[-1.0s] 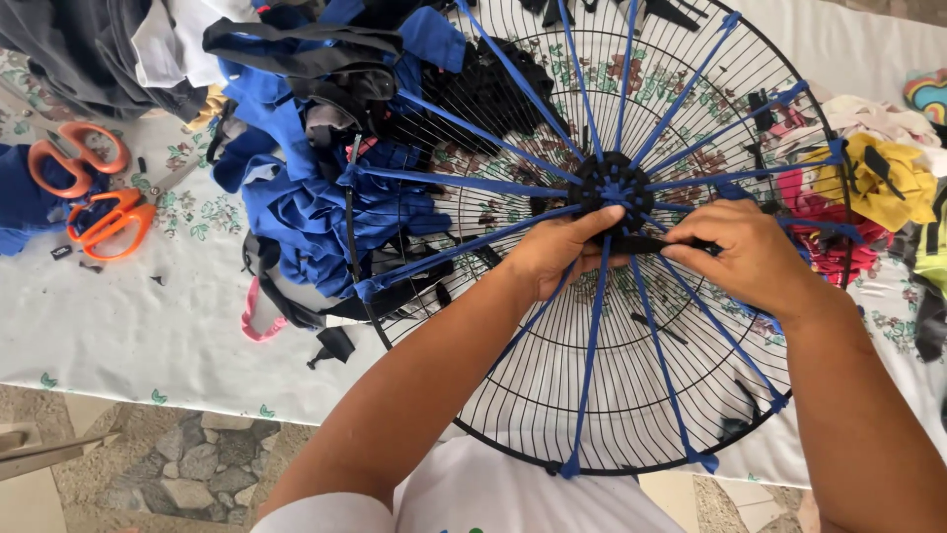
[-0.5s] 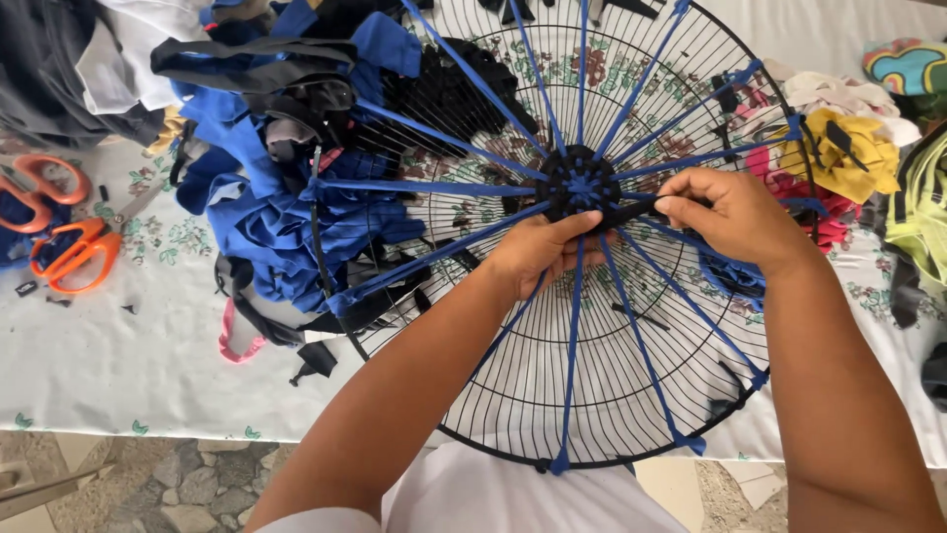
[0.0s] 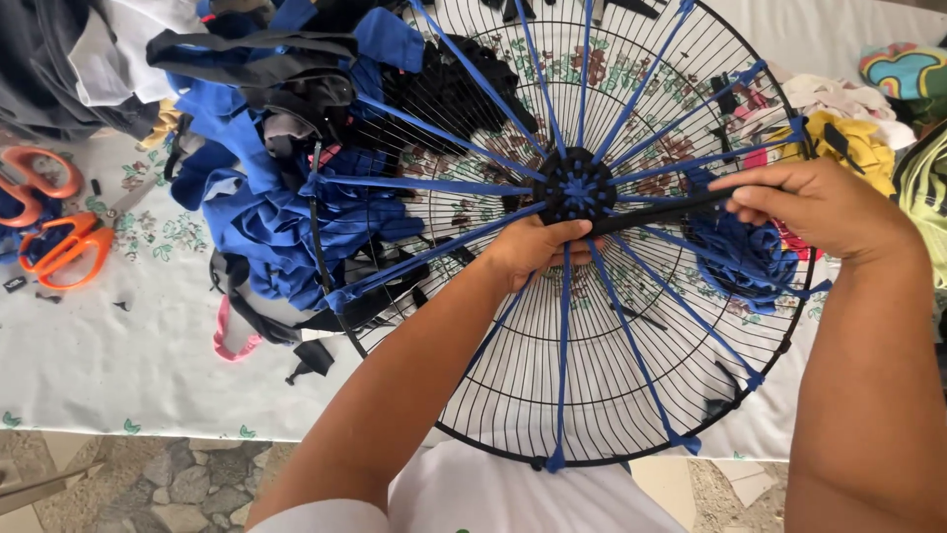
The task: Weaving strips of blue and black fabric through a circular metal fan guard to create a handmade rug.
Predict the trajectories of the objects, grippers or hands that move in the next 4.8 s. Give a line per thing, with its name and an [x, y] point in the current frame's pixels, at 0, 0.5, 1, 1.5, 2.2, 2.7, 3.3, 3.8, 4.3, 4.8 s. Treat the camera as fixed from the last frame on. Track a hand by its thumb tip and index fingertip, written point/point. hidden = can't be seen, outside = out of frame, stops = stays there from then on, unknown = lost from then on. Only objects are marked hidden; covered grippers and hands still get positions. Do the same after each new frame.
black fabric strip: [673, 209] [632, 235] [607, 256] [641, 225] [649, 225] [640, 214] [651, 195] [669, 185] [641, 165] [679, 140]
left hand: [585, 223]/[595, 222] [588, 226]/[597, 231] [587, 229]/[597, 230] [591, 212]/[605, 222] [596, 247]/[602, 226] [599, 233]/[604, 234] [607, 261]/[606, 258] [598, 219]/[603, 216] [596, 216]/[612, 206] [579, 198]/[589, 227]
right hand: [730, 204]/[709, 190] [659, 236]/[650, 231] [618, 246]/[617, 233] [669, 205]/[659, 179] [640, 238]/[633, 214] [639, 194]/[649, 194] [652, 151]/[675, 163] [682, 144]/[691, 153] [670, 159]/[676, 126] [688, 115]/[696, 104]

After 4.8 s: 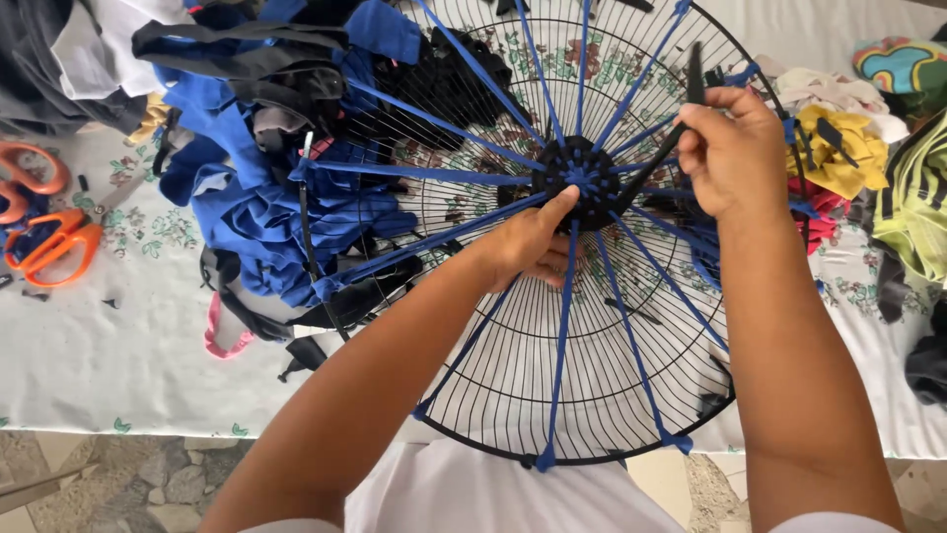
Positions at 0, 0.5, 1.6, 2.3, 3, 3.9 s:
black fabric strip: [673, 136] [684, 127] [638, 221] [624, 195] [623, 164] [615, 212]
left hand: [573, 195]/[584, 224] [587, 226]/[596, 217] [631, 173]/[629, 173] [622, 178]/[619, 169] [637, 113]/[633, 107] [635, 166]/[630, 130]
right hand: [683, 111]/[691, 100] [704, 101]/[702, 101] [637, 206]/[642, 199] [624, 198]/[634, 195] [635, 214]/[629, 215] [635, 203]/[632, 208]

